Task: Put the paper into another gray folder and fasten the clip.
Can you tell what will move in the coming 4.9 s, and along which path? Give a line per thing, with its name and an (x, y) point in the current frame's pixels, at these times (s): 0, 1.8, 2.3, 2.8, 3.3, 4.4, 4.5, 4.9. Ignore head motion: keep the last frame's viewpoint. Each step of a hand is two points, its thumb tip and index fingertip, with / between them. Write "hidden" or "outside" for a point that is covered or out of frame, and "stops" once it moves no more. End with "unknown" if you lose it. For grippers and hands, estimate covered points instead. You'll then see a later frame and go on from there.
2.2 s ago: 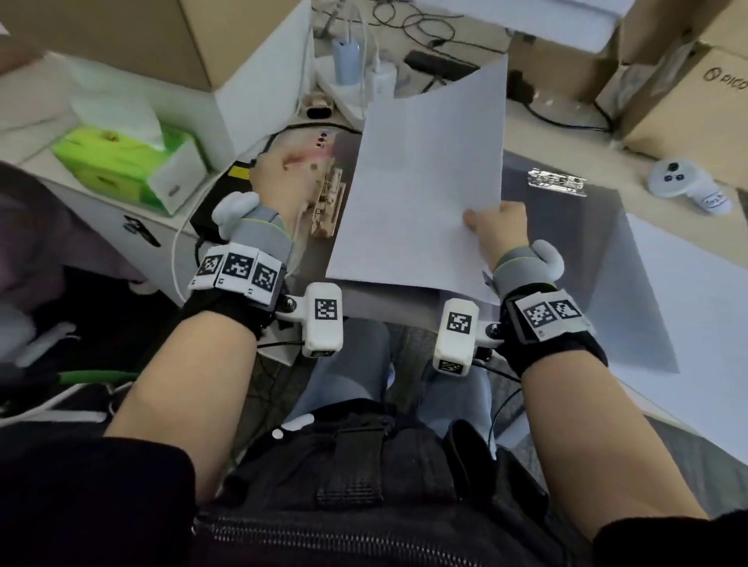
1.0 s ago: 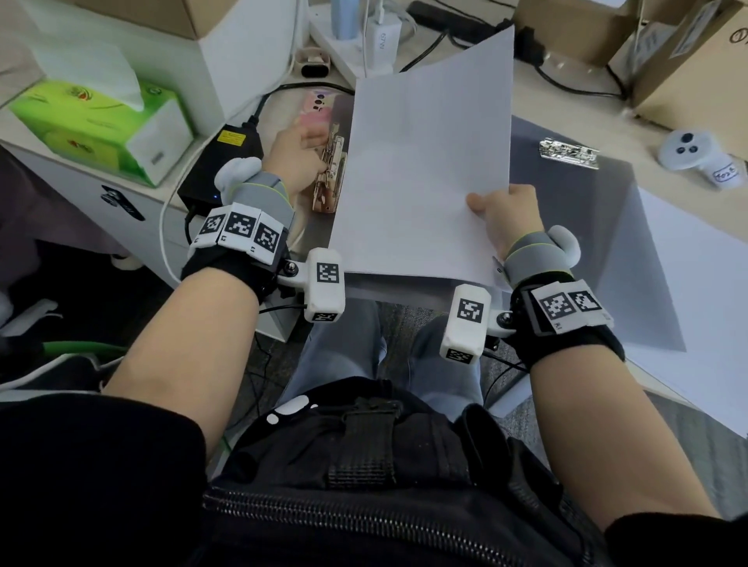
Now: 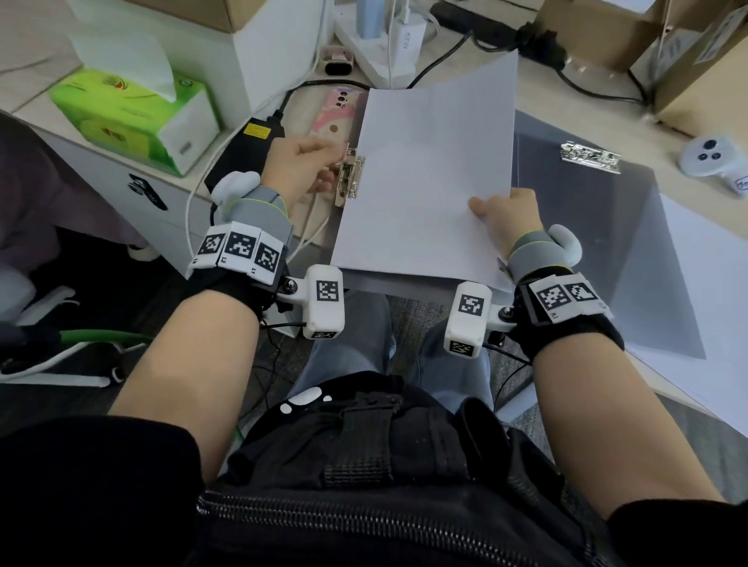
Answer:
gray folder: (538, 210) (537, 217) (536, 213) (539, 199) (569, 216) (627, 241) (618, 231) (568, 200)
white paper sheets: (429, 181) (429, 194) (427, 193) (428, 189) (521, 159) hidden hidden hidden
left hand: (345, 151)/(343, 155) (350, 203)/(328, 211) (339, 204)/(329, 208) (374, 154)/(356, 162) (515, 44)/(522, 52) (547, 234)/(518, 186) (536, 220)/(506, 176) (446, 170)/(437, 155)
right hand: (472, 205)/(483, 207) (496, 228)/(492, 209) (470, 212)/(484, 214) (470, 205)/(492, 194) (520, 169)/(509, 169) (688, 315)/(670, 288) (669, 304)/(659, 280) (612, 273)/(612, 258)

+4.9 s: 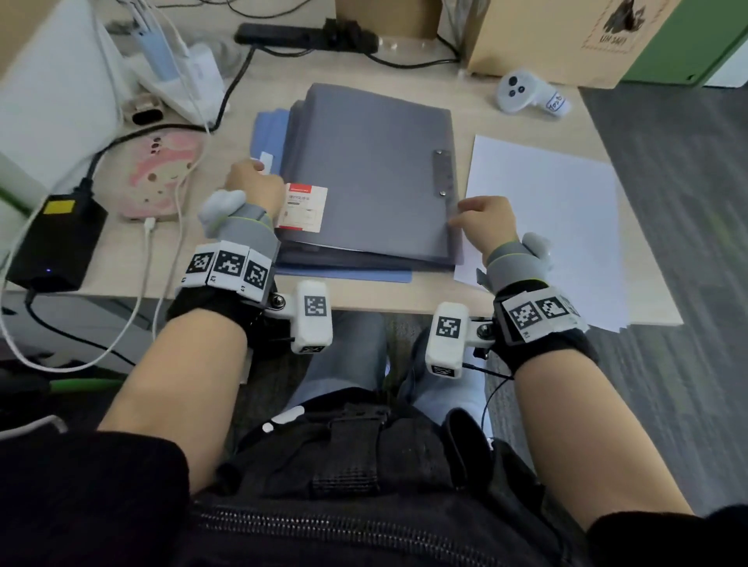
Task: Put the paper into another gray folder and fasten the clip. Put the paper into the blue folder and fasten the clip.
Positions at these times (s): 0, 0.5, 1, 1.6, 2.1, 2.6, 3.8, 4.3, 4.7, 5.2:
gray folder: (368, 175) (366, 170) (360, 157) (309, 125) stops
blue folder: (272, 146) (266, 176) (240, 134) (159, 105) (129, 88) (283, 105) (414, 161) (416, 175) (415, 154) (392, 139)
blue folder: (362, 276) (362, 276) (245, 239) (150, 234) (109, 240) (258, 236) (385, 256) stops
left hand: (271, 181)/(264, 169) (278, 195)/(259, 198) (213, 153)/(208, 145) (90, 103)/(56, 86) (14, 78)/outside (200, 119)/(193, 99) (344, 170)/(330, 170) (348, 174)/(342, 185) (355, 156)/(358, 159) (349, 159)/(351, 174)
right hand: (452, 224)/(453, 210) (411, 217)/(439, 199) (379, 194)/(385, 168) (330, 196)/(344, 181) (269, 167)/(274, 186) (370, 159)/(380, 158) (484, 188)/(496, 163) (493, 209)/(497, 175) (372, 247)/(373, 175) (441, 203)/(400, 177)

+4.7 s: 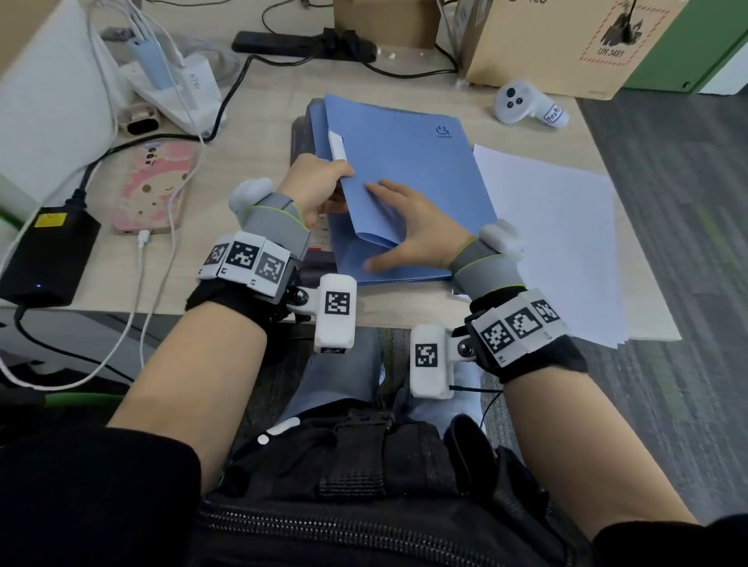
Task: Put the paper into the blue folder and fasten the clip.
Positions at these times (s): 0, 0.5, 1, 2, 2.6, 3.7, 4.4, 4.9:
blue folder: (411, 170) (389, 154) (408, 158) (402, 185) (408, 188) (351, 158) (338, 157) (332, 144)
left hand: (350, 171)/(354, 174) (344, 173)/(346, 189) (277, 142)/(289, 146) (349, 230)/(341, 221) (384, 275)/(383, 206) (287, 216)/(293, 220) (221, 208)/(227, 176) (358, 185)/(376, 168)
right hand: (368, 263)/(369, 189) (437, 218)/(396, 192) (445, 223)/(408, 196) (453, 239)/(488, 221) (472, 240)/(496, 216) (327, 231)/(338, 199) (313, 243)/(309, 228) (417, 215)/(410, 213)

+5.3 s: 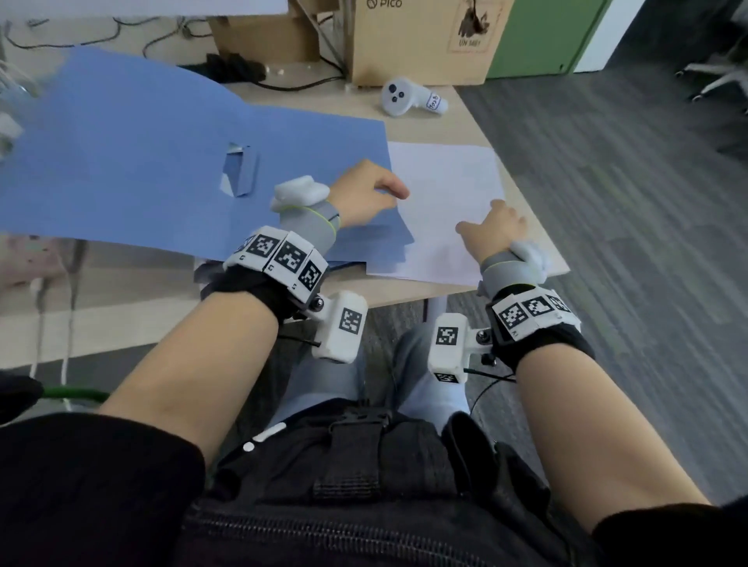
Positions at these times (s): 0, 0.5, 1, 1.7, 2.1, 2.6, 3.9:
white paper sheets: (444, 205) (444, 205) (453, 205) (449, 208) (448, 209) (447, 210) (487, 171)
left hand: (385, 198)/(402, 193) (407, 242)/(422, 225) (410, 242)/(423, 222) (411, 244)/(425, 220) (411, 244)/(426, 220) (412, 244)/(426, 221) (401, 216)/(397, 201)
right hand: (462, 225)/(487, 208) (480, 244)/(518, 219) (501, 233)/(508, 218) (496, 239)/(502, 233) (497, 237)/(501, 233) (491, 239)/(506, 231) (534, 228)/(526, 212)

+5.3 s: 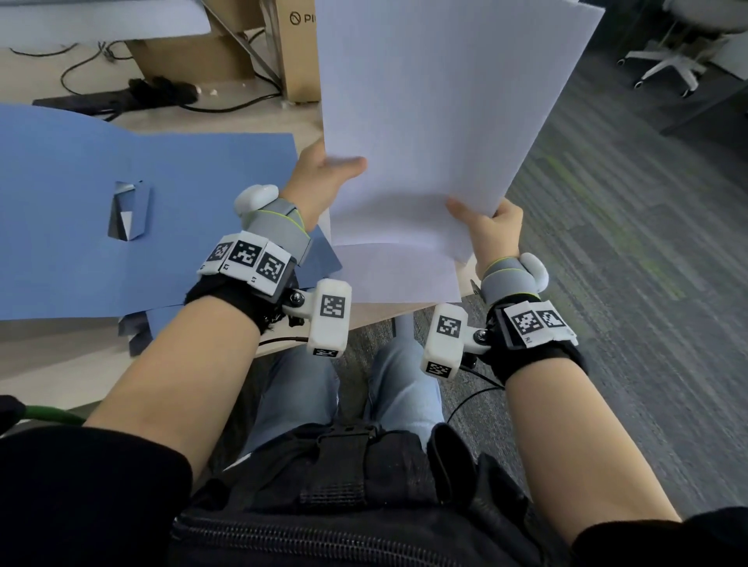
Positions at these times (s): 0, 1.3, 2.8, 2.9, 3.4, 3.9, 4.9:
blue folder: (134, 216) (134, 216) (55, 215) (50, 216) outside outside (200, 196)
white paper sheets: (432, 117) (220, 197) (210, 204) (209, 204) (212, 208) (206, 208) (245, 256)
left hand: (369, 160)/(367, 139) (66, 231)/(74, 201) outside outside outside outside (89, 206)/(122, 225)
right hand: (445, 204)/(458, 201) (265, 216)/(289, 209) (255, 211)/(273, 198) (253, 211)/(273, 199) (264, 212)/(278, 203) (261, 208)/(272, 193) unknown

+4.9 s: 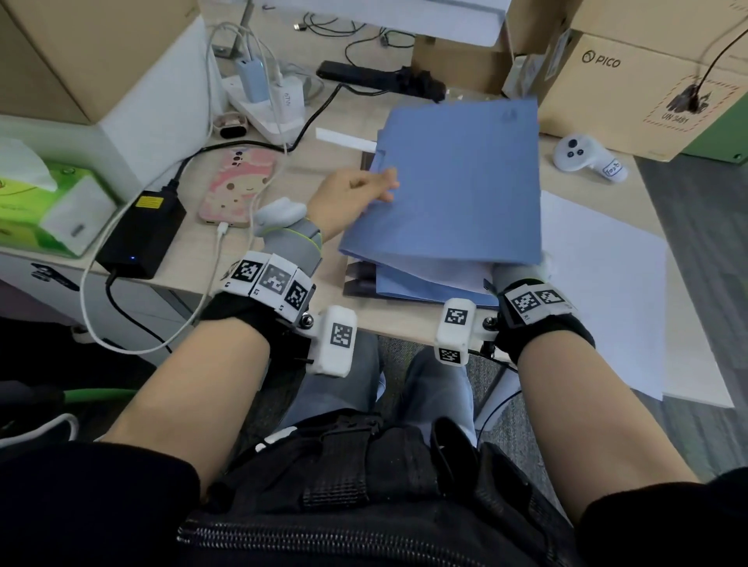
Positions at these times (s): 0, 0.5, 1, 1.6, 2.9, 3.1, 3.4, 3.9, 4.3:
blue folder: (456, 187) (445, 198) (440, 211) stops
white paper sheets: (455, 251) (464, 281) hidden hidden hidden hidden hidden hidden hidden
left hand: (398, 167)/(396, 188) (376, 214)/(376, 191) (388, 239)/(377, 213) (337, 158)/(335, 144) (328, 154)/(343, 162) (330, 168)/(344, 176) (345, 187)/(357, 199) (351, 200)/(368, 200) (364, 200)/(369, 210)

